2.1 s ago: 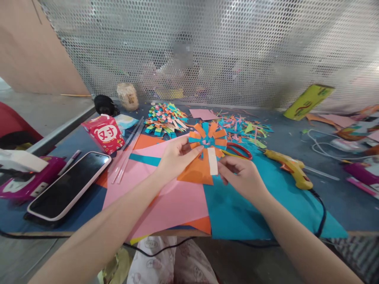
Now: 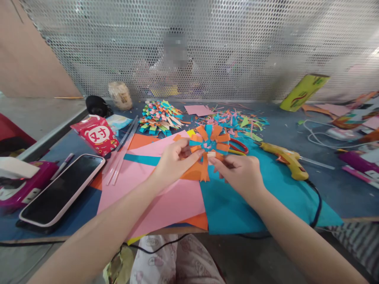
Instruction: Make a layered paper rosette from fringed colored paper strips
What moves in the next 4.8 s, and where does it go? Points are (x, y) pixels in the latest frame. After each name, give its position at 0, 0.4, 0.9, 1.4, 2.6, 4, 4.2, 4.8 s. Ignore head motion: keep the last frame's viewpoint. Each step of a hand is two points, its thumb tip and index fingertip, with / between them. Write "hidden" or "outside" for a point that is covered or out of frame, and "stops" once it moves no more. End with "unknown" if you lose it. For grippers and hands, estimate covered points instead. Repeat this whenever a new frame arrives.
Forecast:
orange, teal and pink paper rosette: (209, 145) (209, 145) (200, 140) (216, 147) (209, 159) stops
left hand: (209, 152)/(202, 154) (208, 151)/(202, 151) (195, 142)/(194, 145) (203, 149)/(202, 156) (202, 154)/(196, 146) (201, 144)/(200, 143) (201, 145)/(200, 144) (202, 146)/(203, 148)
right hand: (208, 158)/(220, 174) (212, 156)/(221, 174) (223, 146)/(222, 161) (221, 154)/(224, 147) (214, 159)/(215, 152) stops

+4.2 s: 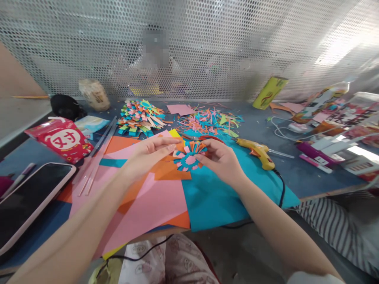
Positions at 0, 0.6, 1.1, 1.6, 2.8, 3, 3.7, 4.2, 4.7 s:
orange, teal and pink paper rosette: (190, 157) (190, 158) (199, 150) (192, 160) (187, 159) (190, 157) (202, 143) (194, 155) (193, 159)
left hand: (178, 144)/(180, 143) (179, 145)/(182, 147) (166, 134)/(168, 141) (184, 161)/(183, 160) (183, 160)/(183, 159) (180, 155)/(180, 156) (171, 137)/(172, 148) (183, 150)/(180, 149) (182, 147)/(182, 145)
right hand: (191, 157)/(196, 150) (191, 157)/(195, 151) (203, 161)/(197, 161) (193, 179)/(193, 184) (188, 180)/(187, 180) (191, 172)/(191, 177) (207, 144)/(212, 135) (196, 149)/(199, 139) (192, 150)/(191, 142)

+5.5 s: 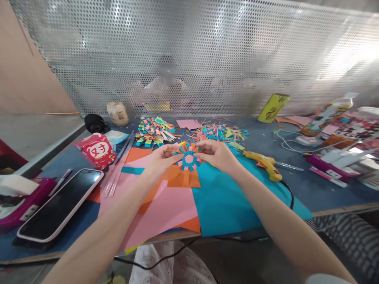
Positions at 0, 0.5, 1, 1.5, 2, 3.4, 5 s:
orange, teal and pink paper rosette: (189, 157) (180, 148) (157, 133) (162, 152) (188, 156) (216, 132) (206, 140)
orange paper rectangle: (183, 173) (183, 173) (183, 173) (186, 176) (225, 188) stops
notched orange paper strip: (150, 197) (150, 197) (150, 197) (150, 197) hidden (162, 183) (161, 195)
left hand: (187, 155)/(179, 149) (175, 147)/(166, 144) (152, 135)/(149, 134) (156, 151)/(152, 148) (187, 171)/(179, 156) (166, 188)/(154, 168) (166, 225)/(169, 212)
right hand: (192, 156)/(193, 148) (195, 161)/(195, 160) (199, 153)/(193, 140) (189, 170)/(181, 167) (195, 155)/(196, 152) (222, 134)/(226, 138) (212, 139)/(212, 140)

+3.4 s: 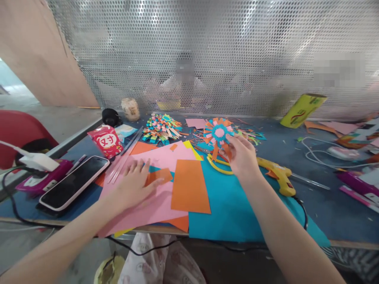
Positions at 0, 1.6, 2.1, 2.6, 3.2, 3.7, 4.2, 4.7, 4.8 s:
orange, teal and pink paper rosette: (219, 133) (208, 141) (225, 132) (225, 133) (213, 138) (213, 135) (210, 138) (206, 143) (205, 143)
yellow paper sheet: (189, 147) (189, 147) (189, 147) (189, 148) (187, 162) (126, 237) stops
notched orange paper strip: (156, 177) (149, 188) (153, 186) stops
left hand: (163, 184)/(155, 163) (156, 217)/(161, 207) (178, 161)/(172, 148) (174, 164)/(169, 155) (166, 165)/(173, 161) (175, 166)/(175, 151) (178, 172)/(180, 159) (177, 174)/(183, 160) (175, 177)/(180, 162)
right hand: (225, 135)/(230, 140) (213, 140)/(215, 142) (232, 133)/(234, 136) (231, 134)/(235, 137) (218, 137)/(221, 141) (219, 138)/(221, 138) (214, 141)/(217, 142) (211, 145)/(213, 145) (211, 145)/(213, 145)

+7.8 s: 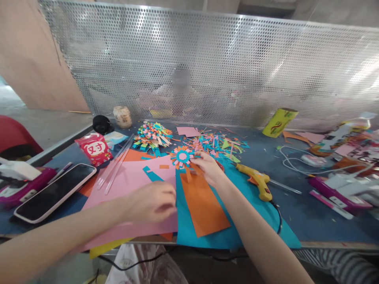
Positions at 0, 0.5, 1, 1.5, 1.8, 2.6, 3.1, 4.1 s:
orange, teal and pink paper rosette: (182, 157) (175, 160) (173, 163) (176, 169) (179, 167) (150, 141) (152, 147) (155, 156)
left hand: (174, 197)/(170, 203) (176, 162)/(170, 160) (174, 164)/(169, 164) (175, 166)/(172, 172) (175, 168)/(174, 168) (147, 144)/(144, 145) unknown
right hand: (188, 159)/(193, 155) (180, 167)/(182, 160) (176, 168)/(179, 162) (179, 161)/(184, 162) (181, 159)/(187, 161) (177, 175)/(173, 169) (169, 178)/(161, 169) (172, 172)/(166, 171)

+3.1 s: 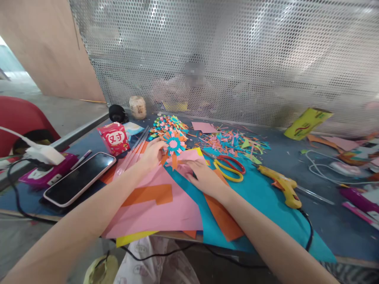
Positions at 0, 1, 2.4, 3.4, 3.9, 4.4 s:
orange, teal and pink paper rosette: (175, 141) (177, 151) (180, 164) stops
red and yellow scissors: (223, 164) (223, 164) (223, 164) (223, 162) (223, 155) (234, 146)
small orange paper strip: hidden hidden (189, 165) (184, 155) (183, 150) (181, 146)
right hand: (188, 174)/(180, 165) (191, 169)/(186, 167) (207, 162)/(202, 161) (227, 164)/(230, 163) (237, 163)/(231, 157) (223, 151)/(224, 155)

